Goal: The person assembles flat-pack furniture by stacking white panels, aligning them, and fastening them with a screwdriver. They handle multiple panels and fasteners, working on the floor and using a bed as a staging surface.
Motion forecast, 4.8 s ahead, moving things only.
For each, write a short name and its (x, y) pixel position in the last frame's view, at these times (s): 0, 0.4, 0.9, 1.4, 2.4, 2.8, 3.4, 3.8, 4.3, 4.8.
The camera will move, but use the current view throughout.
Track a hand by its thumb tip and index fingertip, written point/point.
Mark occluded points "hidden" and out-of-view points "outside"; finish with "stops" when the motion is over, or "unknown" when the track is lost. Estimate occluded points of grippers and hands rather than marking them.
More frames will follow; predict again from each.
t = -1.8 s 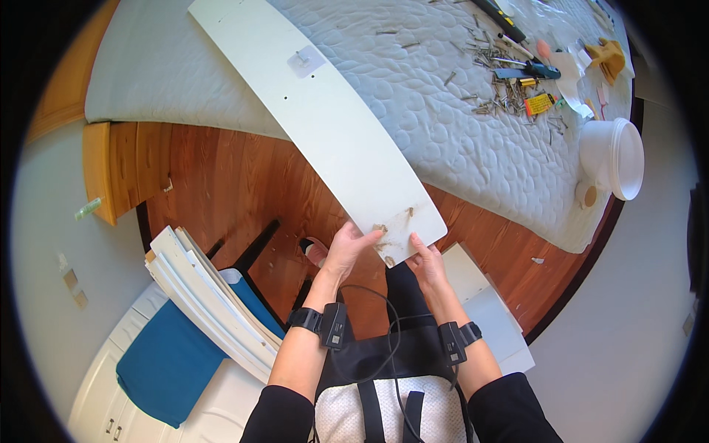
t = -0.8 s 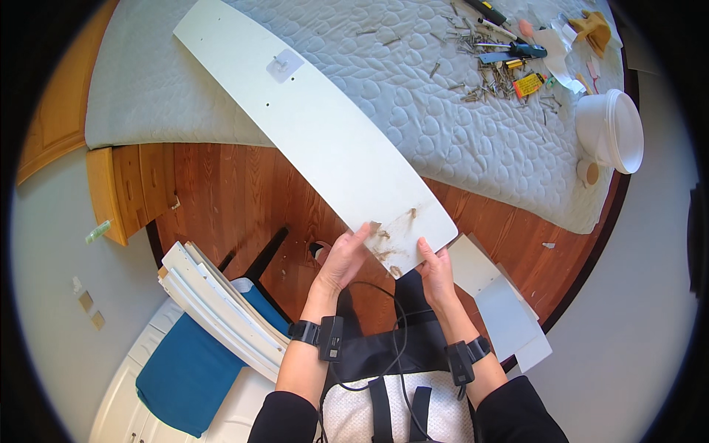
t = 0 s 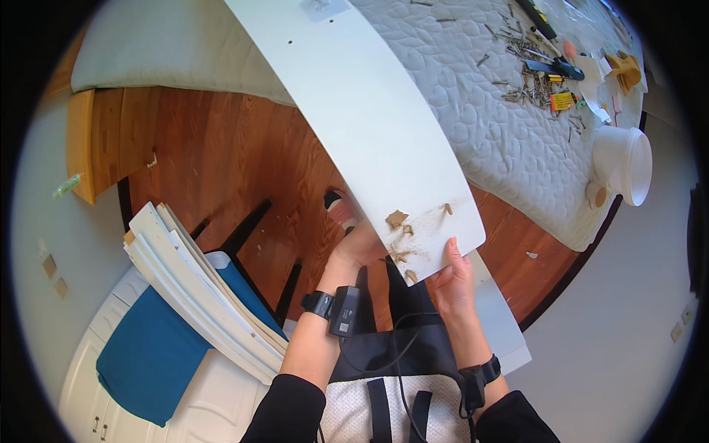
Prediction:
long white panel with adhesive hook: (360, 94) (327, 108) (346, 91) (222, 143) (212, 349) (207, 331) (223, 327) (229, 310) (237, 317) (228, 321)
narrow white panel: (194, 291) (194, 291) (194, 291) (194, 291) (194, 291) (194, 291) (194, 291) (193, 325) (208, 336) (209, 349)
left hand: (401, 211)/(416, 202) (391, 216)/(416, 213) (394, 221)/(417, 222) (244, 164)/(287, 180) (261, 382)/(275, 385) (252, 363)/(261, 363) (249, 345)/(239, 340) (241, 328)/(224, 326) (242, 337)/(221, 334) (232, 349)/(230, 341)
right hand: (455, 237)/(442, 229) (454, 245)/(437, 232) (490, 249)/(465, 239) (358, 283)/(353, 277) (252, 341)/(253, 332) (236, 324)/(237, 314) (269, 331)/(277, 323) (267, 314)/(275, 307) (257, 313)/(265, 306) (247, 317)/(257, 310)

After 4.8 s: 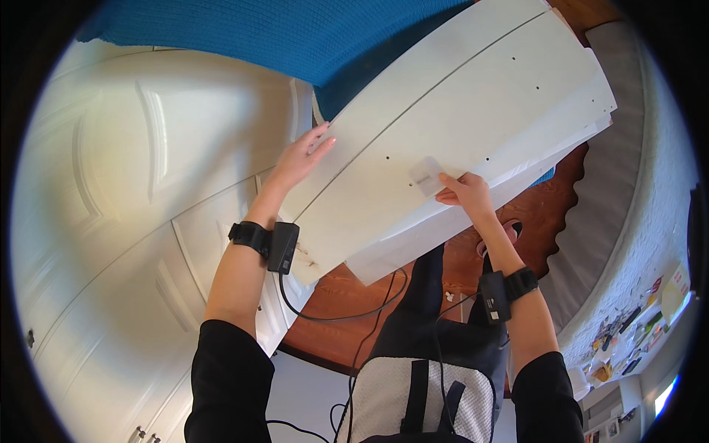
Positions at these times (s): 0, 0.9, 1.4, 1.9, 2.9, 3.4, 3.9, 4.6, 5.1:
long white panel with adhesive hook: (432, 144) (470, 140) (519, 82) stops
narrow white panel: (371, 111) (474, 79) (474, 79) hidden hidden hidden hidden hidden hidden
black electric screwdriver: (629, 321) (629, 321) (629, 321) (629, 321) (629, 321) (630, 318) (607, 371) (470, 356) (469, 351)
left hand: (332, 142)/(328, 126) (354, 121)/(345, 101) (448, 192)/(445, 166) (526, 276)/(523, 262) (616, 293)/(618, 290) (636, 298)/(631, 289) (618, 341)/(617, 335) (464, 348)/(459, 337) (463, 349)/(457, 339)
right hand: (442, 175)/(445, 184) (424, 195)/(433, 204) (500, 312)/(490, 313) (464, 393)/(463, 399) (440, 380)/(434, 388) (527, 365)/(526, 367) (490, 353)/(478, 348) (461, 346)/(467, 333) (458, 344)/(463, 333)

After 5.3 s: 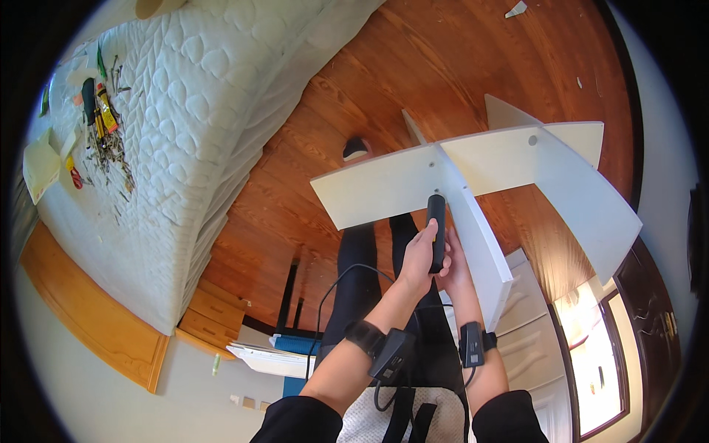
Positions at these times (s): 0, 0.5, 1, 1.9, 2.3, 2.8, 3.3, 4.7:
left hand: (434, 223)/(443, 235) (444, 223)/(447, 223) (453, 226)/(433, 217) (445, 221)/(453, 227) (452, 220)/(458, 237) (448, 218)/(458, 233) (453, 220)/(453, 237) (455, 222)/(451, 236)
right hand: (453, 231)/(435, 228) (484, 267)/(499, 229) stops

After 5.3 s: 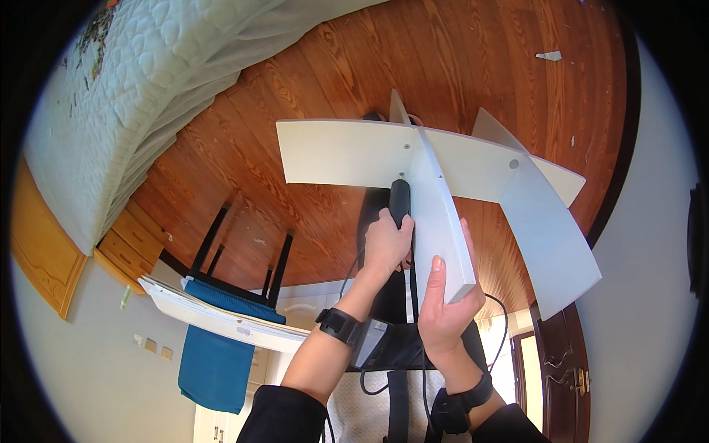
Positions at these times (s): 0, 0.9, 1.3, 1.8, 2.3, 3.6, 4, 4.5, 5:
black electric screwdriver: (400, 213) (394, 218) (114, 95) (99, 69) stops
blue-handled screwdriver: hidden hidden hidden hidden hidden (391, 229) (398, 223) (399, 213) (389, 213)
left hand: (407, 215)/(396, 225) (397, 218)/(399, 225) (145, 104)/(126, 97) (94, 32)/(95, 33) unknown
right hand: (442, 260)/(466, 225) (444, 255)/(462, 225) (447, 252)/(462, 221) (461, 255)/(475, 234) (459, 270)/(475, 261) (441, 262)/(466, 223) stops

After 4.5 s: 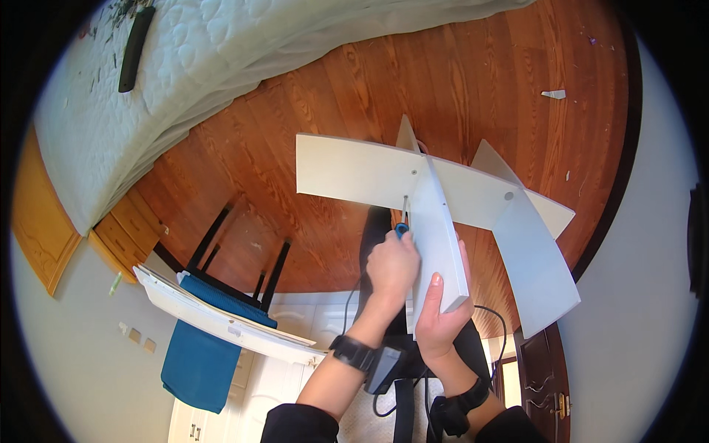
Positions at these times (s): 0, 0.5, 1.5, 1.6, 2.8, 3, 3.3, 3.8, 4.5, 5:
small metal screw: (405, 197) (406, 196) (425, 203) (424, 203) (416, 209) stops
left hand: (405, 236)/(396, 244) (382, 226)/(404, 226) (413, 236)/(396, 230) (406, 233)/(398, 232) (403, 253)/(386, 238) (393, 239)/(404, 234) (398, 248)/(393, 238) (402, 265)/(387, 239) (399, 251)/(400, 252) (409, 243)/(396, 241)
right hand: (441, 277)/(463, 246) (439, 278)/(464, 246) (424, 239)/(408, 224) (424, 239)/(408, 224) (422, 252)/(407, 238) (423, 251)/(408, 237) (420, 249)/(404, 235) (419, 247)/(403, 234) stops

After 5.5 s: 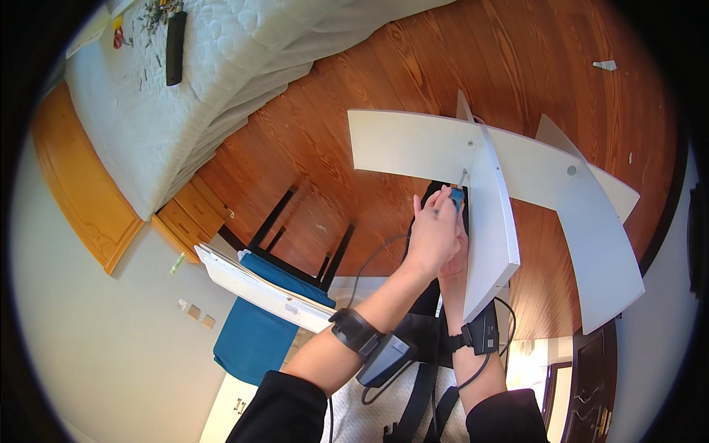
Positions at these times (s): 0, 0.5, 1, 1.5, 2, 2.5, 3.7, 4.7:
blue-handled screwdriver: (456, 200) (457, 204) (457, 204) (459, 203) (459, 207) (455, 213) (462, 215) (443, 312)
left hand: (453, 206)/(451, 204) (453, 215)/(454, 213) (453, 212)/(444, 201) (456, 235)/(444, 206) (462, 217)/(458, 195) (456, 237)/(436, 208) (463, 214)/(459, 207) (467, 170)/(457, 177)
right hand: (472, 216)/(456, 204) (464, 218)/(448, 204) (470, 223)/(458, 204) (472, 223)/(460, 203) (468, 219)/(456, 199) (470, 213)/(457, 192) (473, 230)/(460, 209) (454, 274)/(433, 280)

